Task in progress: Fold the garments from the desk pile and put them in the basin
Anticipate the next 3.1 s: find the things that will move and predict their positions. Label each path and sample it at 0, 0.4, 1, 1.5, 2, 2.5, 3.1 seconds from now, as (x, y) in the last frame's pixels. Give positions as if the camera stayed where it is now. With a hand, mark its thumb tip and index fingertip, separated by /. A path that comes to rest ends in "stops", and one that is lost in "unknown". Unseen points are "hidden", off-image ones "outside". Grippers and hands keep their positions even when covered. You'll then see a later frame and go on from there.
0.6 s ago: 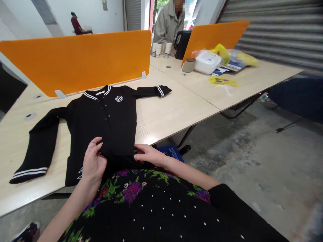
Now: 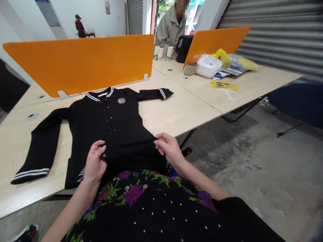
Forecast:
left hand: (108, 146)/(104, 143) (125, 161)/(128, 153) (127, 166)/(133, 156) (119, 147)/(124, 141) (118, 131)/(118, 122) stops
right hand: (153, 142)/(154, 140) (159, 149)/(160, 146) (152, 152)/(152, 145) (132, 152)/(128, 150) (161, 88)/(161, 88) (187, 64)/(187, 62) (101, 71)/(102, 76)

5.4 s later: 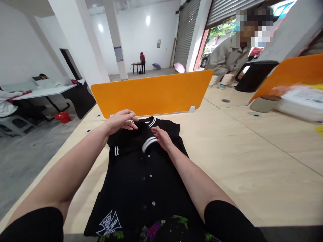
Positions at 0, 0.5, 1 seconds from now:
left hand: (132, 114)/(131, 117) (121, 141)/(120, 134) (116, 134)/(117, 132)
right hand: (157, 126)/(150, 129) (156, 148)/(157, 143) (168, 130)/(171, 130)

